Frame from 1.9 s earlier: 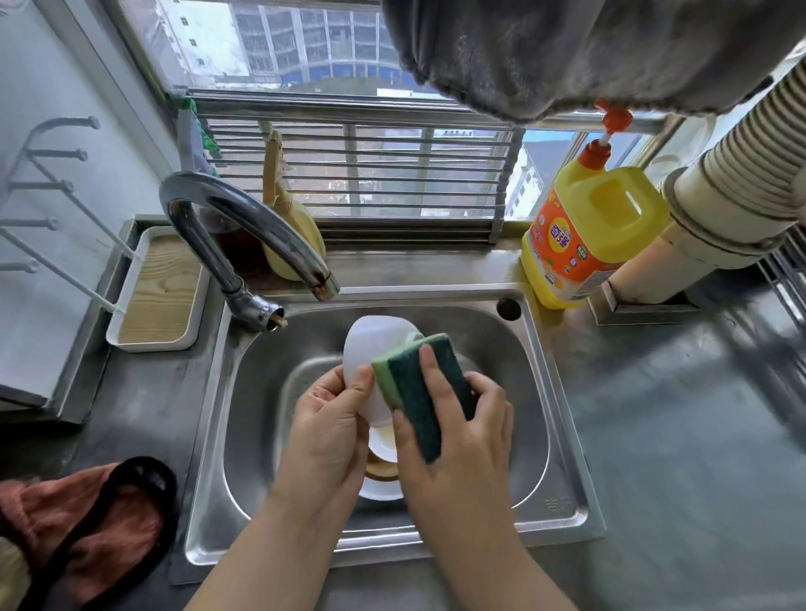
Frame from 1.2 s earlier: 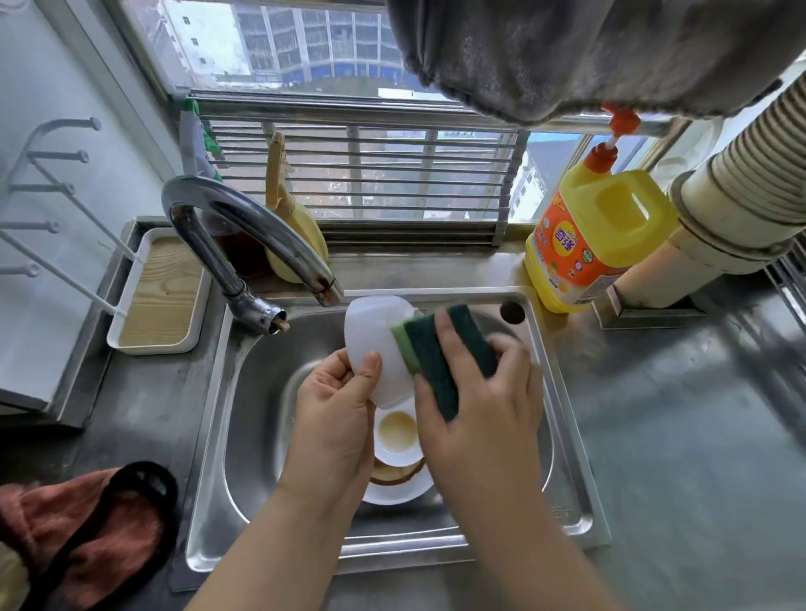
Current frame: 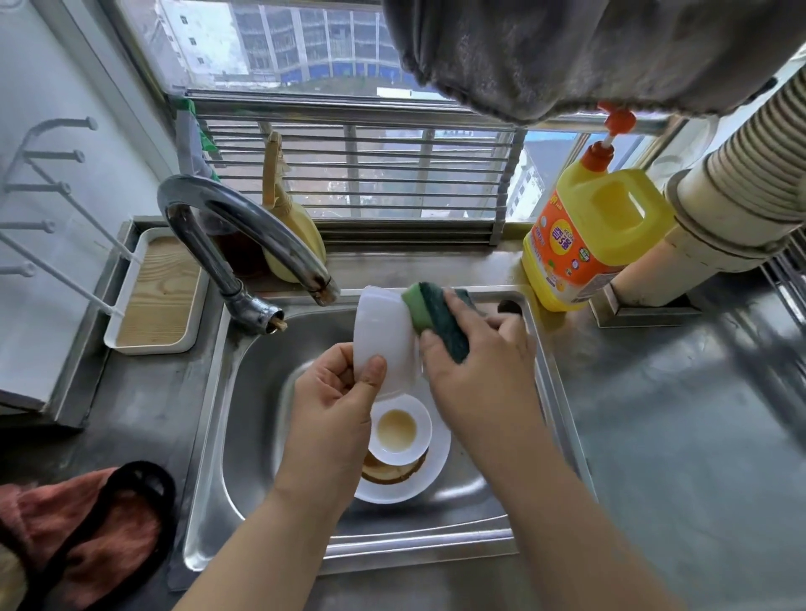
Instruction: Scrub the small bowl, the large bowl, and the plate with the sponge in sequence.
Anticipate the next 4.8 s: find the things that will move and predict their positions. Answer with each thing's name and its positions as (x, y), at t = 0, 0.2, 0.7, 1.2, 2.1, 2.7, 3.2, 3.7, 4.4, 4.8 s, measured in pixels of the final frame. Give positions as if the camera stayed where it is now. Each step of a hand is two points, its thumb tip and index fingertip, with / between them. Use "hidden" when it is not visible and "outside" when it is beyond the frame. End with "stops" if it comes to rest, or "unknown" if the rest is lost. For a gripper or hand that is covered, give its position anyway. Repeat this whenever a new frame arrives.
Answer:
green sponge: (438, 315) (428, 336) (480, 359) (472, 334) (453, 363) (457, 359) (430, 317) (475, 353) (428, 359) (462, 394)
small white bowl: (385, 338) (380, 343) (397, 356) (418, 387) (391, 354) (390, 347) (387, 349) (400, 359) (395, 398) (396, 382)
left hand: (384, 354)/(392, 351) (380, 358)/(388, 354) (370, 405)/(382, 370) (398, 392)/(416, 375) (382, 345)/(398, 347) (388, 350)/(398, 353) (385, 360)/(389, 359) (373, 398)/(384, 363) (419, 406)/(425, 386) (374, 391)/(386, 373)
right hand: (421, 327)/(446, 275) (419, 345)/(438, 291) (493, 349)/(440, 337) (462, 336)/(461, 296) (424, 388)/(456, 322) (431, 375)/(458, 314) (425, 321)/(441, 276) (477, 345)/(441, 336) (407, 405)/(413, 307) (448, 405)/(479, 345)

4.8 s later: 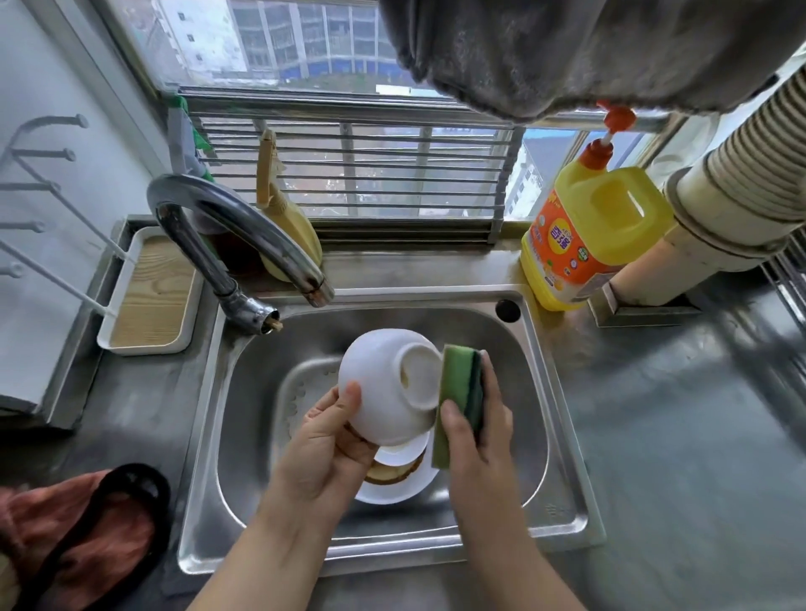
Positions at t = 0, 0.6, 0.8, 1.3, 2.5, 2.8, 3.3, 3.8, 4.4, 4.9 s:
green sponge: (458, 397) (442, 371) (444, 398) (441, 371) (555, 395) (568, 393) (547, 390) (499, 405) (466, 421) (484, 459)
small white bowl: (390, 385) (380, 379) (368, 370) (371, 392) (479, 379) (479, 388) (469, 385) stops
larger white bowl: (399, 452) (399, 452) (399, 452) (399, 452) (399, 452) (399, 452) (441, 390) (400, 396) (343, 393) (341, 508)
left hand: (368, 394)/(381, 375) (368, 403)/(376, 384) (352, 378)/(353, 376) (358, 393)/(366, 389) (455, 415)/(465, 410) (458, 428)/(471, 410) (383, 405)/(375, 382) (359, 430)/(364, 420) (337, 415)/(352, 357) (325, 441)/(351, 360)
right hand: (443, 408)/(475, 347) (428, 387)/(445, 324) (427, 425)/(431, 352) (426, 397)/(439, 330) (568, 386)/(543, 373) (588, 386)/(558, 372) (566, 380)/(540, 368) (505, 398)/(483, 389) (460, 414)/(464, 383) (474, 455)/(480, 416)

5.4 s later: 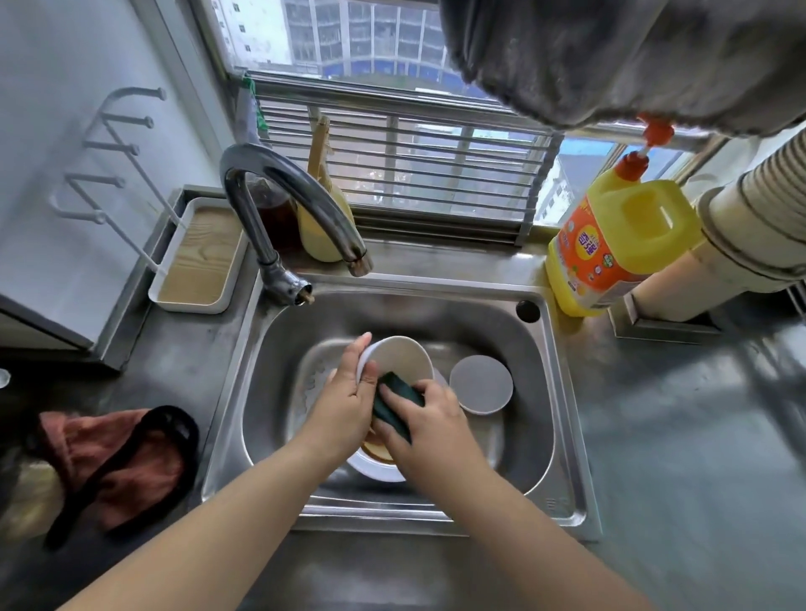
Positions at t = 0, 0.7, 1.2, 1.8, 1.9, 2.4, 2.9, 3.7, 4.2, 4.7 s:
green sponge: (395, 402) (390, 399) (389, 398) (411, 375) (418, 376) (401, 404) (395, 392) (400, 383) (421, 329) (428, 375)
larger white bowl: (397, 368) (396, 363) (399, 364) (395, 388) (404, 380) (398, 371) (400, 359) (404, 351) (408, 395) (410, 349)
left hand: (378, 356)/(381, 328) (373, 341)/(393, 329) (360, 373)/(400, 342) (380, 370)/(415, 319) (386, 364)/(393, 306) (363, 379)/(389, 328) (369, 375)/(383, 323) (367, 368)/(398, 316) (375, 365)/(417, 333) (399, 365)/(401, 314)
right hand: (376, 423)/(374, 391) (397, 416)/(381, 397) (386, 405)/(379, 381) (414, 386)/(394, 346) (421, 389)/(408, 350) (401, 432)/(389, 388) (386, 397)/(383, 368) (395, 394)/(395, 349) (454, 342)/(407, 341) (417, 424)/(423, 365)

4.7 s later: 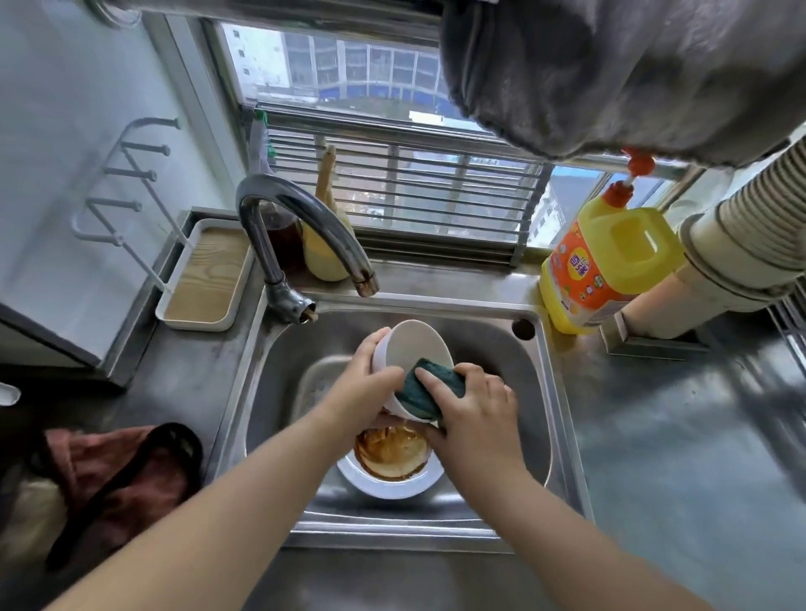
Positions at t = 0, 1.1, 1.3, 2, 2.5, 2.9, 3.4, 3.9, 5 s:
green sponge: (429, 391) (407, 410) (410, 368) (408, 386) (397, 430) (417, 387) (417, 388) (393, 415) (419, 411)
larger white bowl: (413, 365) (391, 398) (401, 408) (396, 414) (383, 403) (391, 369) (397, 406) (396, 378) (397, 408)
left hand: (402, 381)/(403, 332) (356, 398)/(407, 363) (370, 395)/(419, 365) (361, 403)/(416, 372) (347, 406)/(397, 372) (372, 372)/(391, 320) (365, 403)/(416, 358) (362, 398)/(402, 343) (371, 400)/(418, 354)
right hand: (418, 439)/(424, 381) (425, 418)/(394, 397) (437, 381)/(407, 373) (445, 404)/(406, 386) (415, 457)/(384, 416) (434, 405)/(413, 374) (445, 406)/(420, 395) (393, 430)/(381, 382) (444, 423)/(410, 401)

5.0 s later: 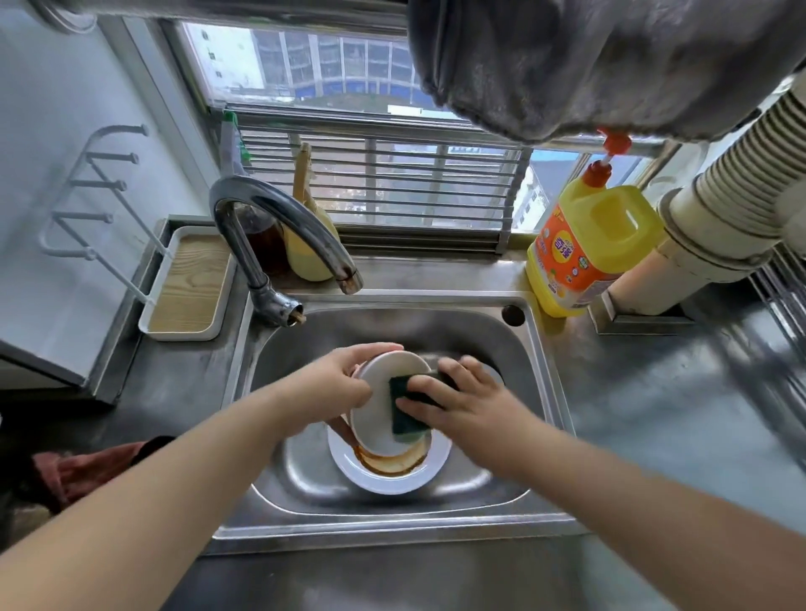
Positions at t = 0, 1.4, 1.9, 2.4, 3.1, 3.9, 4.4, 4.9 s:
green sponge: (413, 404) (386, 417) (392, 427) (419, 386) (409, 358) (404, 385) (414, 407) (378, 421)
larger white bowl: (390, 403) (396, 379) (397, 388) (392, 394) (405, 414) (382, 381) (390, 408) (395, 382)
left hand: (364, 398)/(409, 348) (368, 375)/(417, 337) (369, 385)/(401, 345) (377, 378)/(410, 351) (367, 400)/(425, 363) (357, 371)/(402, 338) (358, 402)/(407, 355) (357, 393)/(401, 347)
right hand: (439, 415)/(404, 395) (382, 435)/(375, 376) (400, 447)/(384, 407) (452, 398)/(417, 381) (438, 384)/(408, 381) (427, 407)/(405, 384) (437, 417)/(406, 405) (388, 433)/(364, 396)

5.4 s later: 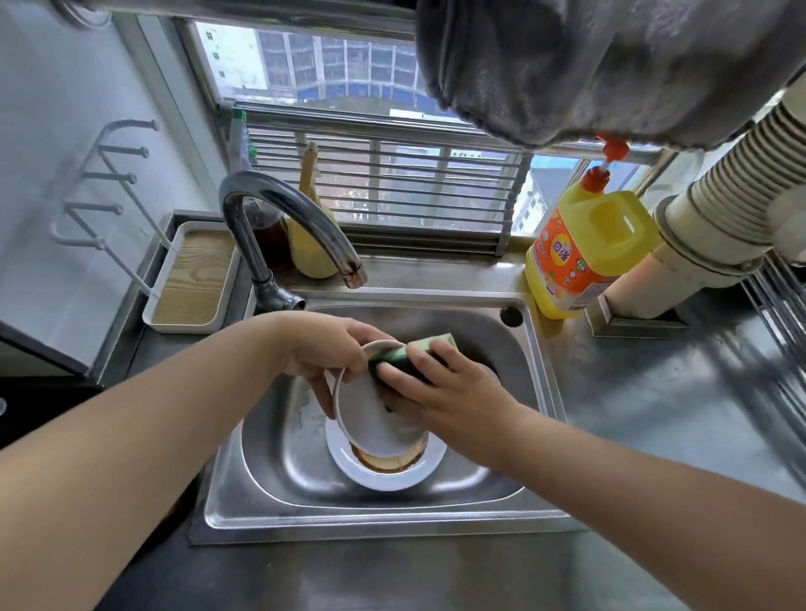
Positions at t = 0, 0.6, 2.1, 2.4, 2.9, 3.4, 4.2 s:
green sponge: (412, 359) (408, 404) (479, 417) (441, 436) (498, 454) (408, 338) (416, 320)
larger white bowl: (379, 401) (386, 411) (390, 344) (411, 372) (419, 429) (390, 387) (399, 377)
left hand: (342, 374)/(410, 359) (360, 399)/(413, 363) (359, 371)/(375, 317) (381, 365)/(402, 338) (392, 451)/(399, 426) (412, 363)/(421, 356) (408, 348)/(417, 348)
right hand: (425, 379)/(402, 373) (434, 417)/(403, 413) (478, 434)/(480, 332) (452, 435)/(430, 404) (523, 427)/(467, 425) (392, 359)/(400, 301) (406, 329)/(404, 281)

